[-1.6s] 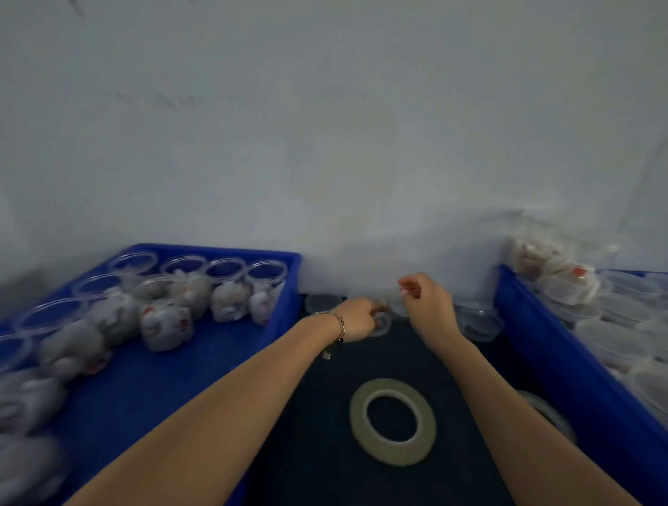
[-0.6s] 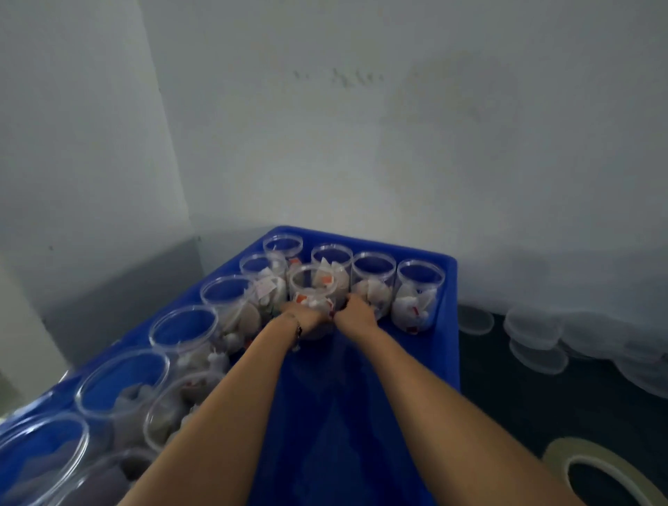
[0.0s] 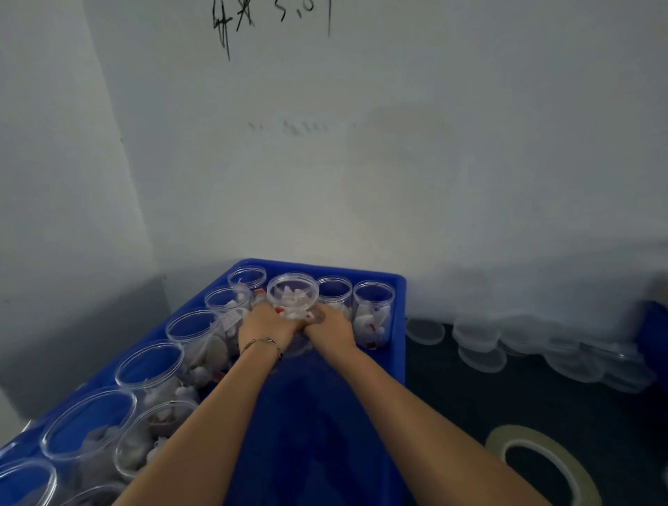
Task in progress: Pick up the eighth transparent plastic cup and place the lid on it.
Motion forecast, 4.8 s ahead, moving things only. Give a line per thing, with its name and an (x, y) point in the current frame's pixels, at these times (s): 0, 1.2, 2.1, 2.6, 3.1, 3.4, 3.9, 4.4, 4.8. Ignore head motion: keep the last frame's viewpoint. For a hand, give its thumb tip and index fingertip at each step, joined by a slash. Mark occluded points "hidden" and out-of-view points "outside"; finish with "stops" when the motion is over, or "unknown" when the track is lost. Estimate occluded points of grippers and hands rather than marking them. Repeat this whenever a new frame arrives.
clear plastic cup of tea bags: (293, 311) outside outside outside outside outside outside outside outside
round translucent plastic lid: (482, 358) (482, 358) (478, 359) (536, 377) (543, 467) (534, 455) (526, 454) (523, 457) (528, 465)
left hand: (309, 311)/(288, 315) outside/(498, 469) outside/(504, 460) outside/(496, 456) outside/(545, 444) outside/(566, 448) outside/(567, 444) outside/(505, 401) outside/(508, 402)
right hand: (311, 318)/(306, 319) outside (499, 387)/(491, 352) (555, 375)/(559, 378) (557, 449)/(527, 423) (558, 493)/(518, 412) (527, 488)/(502, 413) outside/(496, 404) (548, 505)/(489, 400)

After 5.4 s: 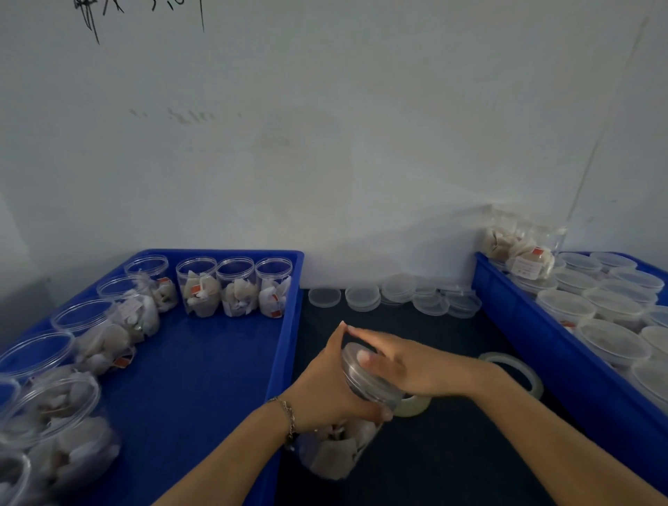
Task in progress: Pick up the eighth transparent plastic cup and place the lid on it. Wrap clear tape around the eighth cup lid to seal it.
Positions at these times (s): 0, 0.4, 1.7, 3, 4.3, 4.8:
clear plastic cup of tea bags: (344, 420) (346, 418) (335, 406) (346, 397) stops
round translucent plastic lid: (372, 377) (368, 369) (343, 354) (354, 359) (342, 358) (343, 358)
thick roll of clear yellowish tape: (407, 400) (407, 400) (407, 400) (431, 411) (418, 398) (430, 369)
left hand: (388, 417)/(364, 326) (393, 413)/(380, 335) (367, 386)/(365, 332) (375, 378)/(376, 334) (342, 381)/(329, 386) (342, 386)/(321, 382)
right hand: (352, 354)/(339, 329) (338, 355)/(333, 334) (325, 350)/(309, 312) (407, 437)/(419, 434) (394, 404)/(413, 336) (386, 385)/(409, 318)

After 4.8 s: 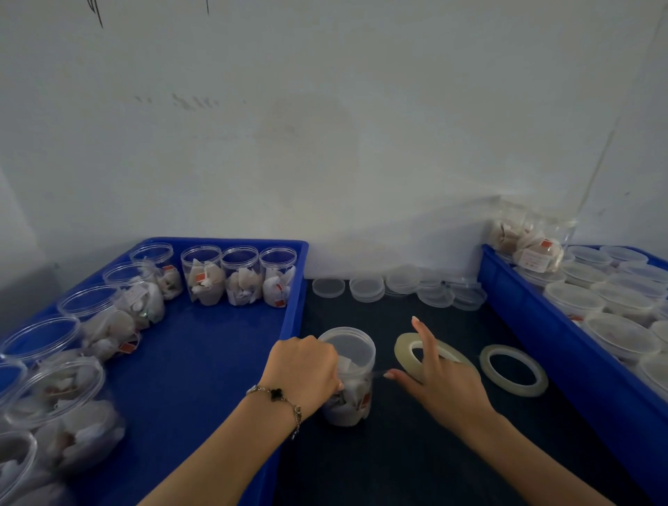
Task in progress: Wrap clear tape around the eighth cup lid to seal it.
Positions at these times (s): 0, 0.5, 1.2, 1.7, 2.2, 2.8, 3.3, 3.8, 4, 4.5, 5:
clear plastic cup of tea bags: (348, 381) (347, 380) (347, 380) (348, 380) (349, 383) (346, 386) (346, 386) (346, 389) (360, 388) (351, 382) (359, 351)
round translucent plastic lid: (347, 347) (345, 347) (345, 348) (346, 348) (348, 349) (353, 321) (354, 315) (362, 325) (370, 325) (361, 329) (367, 297)
thick roll of clear yellowish tape: (434, 360) (437, 359) (426, 357) (422, 358) (423, 354) (432, 328) (393, 316) hidden hidden hidden (432, 344)
left hand: (345, 375)/(324, 370) (349, 380)/(328, 381) (345, 373)/(323, 372) (346, 396)/(325, 307) (368, 384)/(340, 318) (356, 340)/(344, 288) (347, 337)/(343, 298) (292, 277)/(346, 292) (324, 292)/(355, 305) (333, 299)/(349, 330) (379, 344)/(356, 321)
right hand: (389, 375)/(414, 309) (393, 379)/(412, 308) (377, 367)/(401, 306) (376, 369)/(395, 312) (377, 368)/(397, 306) (415, 343)/(420, 274) (390, 332)/(388, 304) (379, 323)/(372, 288) (372, 333)/(375, 280) (372, 346)/(377, 308) (392, 351)/(405, 297)

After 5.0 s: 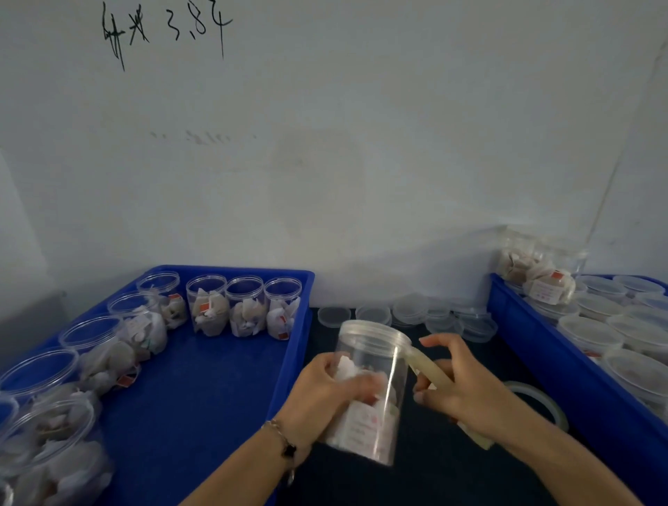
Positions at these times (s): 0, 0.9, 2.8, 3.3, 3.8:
clear plastic cup of tea bags: (367, 394) (363, 382) (346, 388) (347, 382) (347, 376)
round translucent plastic lid: (375, 336) (375, 322) (355, 328) (353, 320) (350, 310)
thick roll of clear yellowish tape: (444, 388) (430, 354) (440, 359) (423, 343) (415, 334)
left hand: (389, 388)/(363, 359) (353, 353)/(370, 358) (373, 357)/(363, 367) unknown
right hand: (402, 395)/(414, 334) (421, 360)/(418, 348) (431, 372)/(428, 318) (397, 358)/(401, 335) (399, 341)/(396, 313)

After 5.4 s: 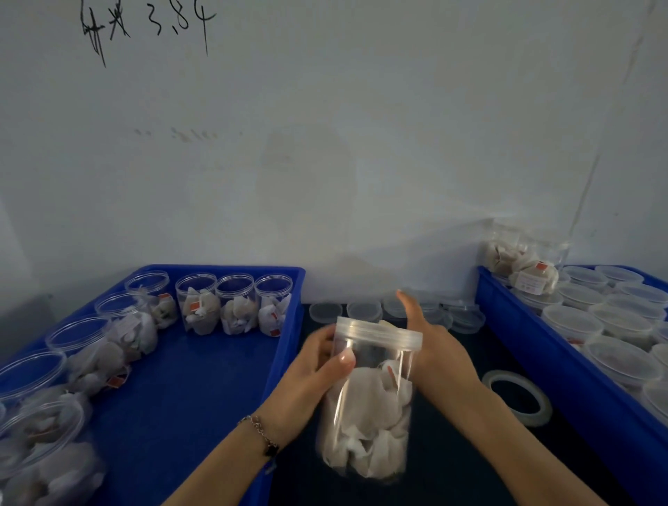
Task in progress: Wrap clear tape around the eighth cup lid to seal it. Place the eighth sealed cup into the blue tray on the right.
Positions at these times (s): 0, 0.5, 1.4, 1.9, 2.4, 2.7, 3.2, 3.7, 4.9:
clear plastic cup of tea bags: (368, 402) (352, 444) (337, 454) (342, 447) (334, 415) (327, 407) (342, 442) (335, 430) (518, 302)
round translucent plastic lid: (378, 334) (359, 390) (347, 410) (353, 405) (346, 379) (340, 374) (352, 404) (341, 392) (532, 271)
thick roll of clear yellowish tape: hidden hidden (420, 409) (413, 390) (384, 366) (370, 354) (382, 372) (399, 390) (399, 393)
left hand: (382, 351)/(358, 332) (389, 430)/(346, 336) (368, 443)/(352, 377) (377, 424)/(355, 383) (368, 399)/(349, 360) (361, 385)/(342, 345) (383, 427)/(366, 376) (370, 409)/(355, 365) (520, 260)/(470, 248)
right hand: (384, 335)/(397, 284) (380, 403)/(374, 332) (372, 430)/(368, 419) (372, 418)/(388, 433) (361, 384)/(376, 401) (354, 378)/(363, 395) (373, 375)/(367, 348) (366, 412)/(356, 384) (491, 304)/(516, 275)

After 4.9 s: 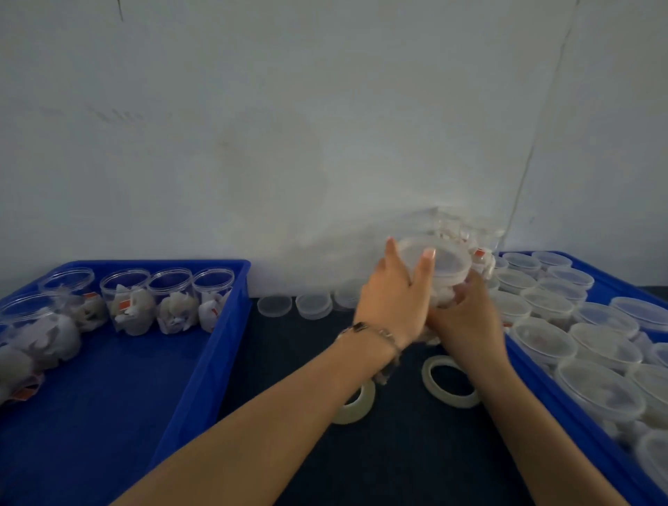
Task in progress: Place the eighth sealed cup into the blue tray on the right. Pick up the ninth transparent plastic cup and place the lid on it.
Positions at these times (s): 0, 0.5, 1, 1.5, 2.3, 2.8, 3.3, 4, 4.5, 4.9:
clear plastic cup of tea bags: (433, 289) (519, 264) (513, 260) (496, 278) stops
round translucent plastic lid: (434, 258) (523, 239) (516, 240) hidden hidden hidden (499, 252) stops
clear plastic cup of tea bags: outside outside outside outside outside (36, 344) (280, 420) (285, 412) stops
round translucent plastic lid: (314, 303) (314, 303) (314, 303) (314, 303) (314, 303) (314, 303) (314, 303) (315, 303) (311, 306) (330, 338)
left hand: (440, 247)/(400, 236) (496, 249)/(497, 257) (487, 259)/(478, 254) (239, 270)/(249, 273) outside (102, 266)/(88, 236) (292, 433)/(283, 377) (293, 428)/(286, 359) (294, 426)/(285, 350) (290, 436)/(278, 369)
right hand: (415, 292)/(444, 263) (500, 259)/(548, 258) (492, 265)/(546, 251) (285, 276)/(293, 253) outside (53, 347)/(116, 294) (272, 431)/(288, 382) (314, 327)/(312, 304) (314, 308)/(315, 307) (342, 334)/(330, 324)

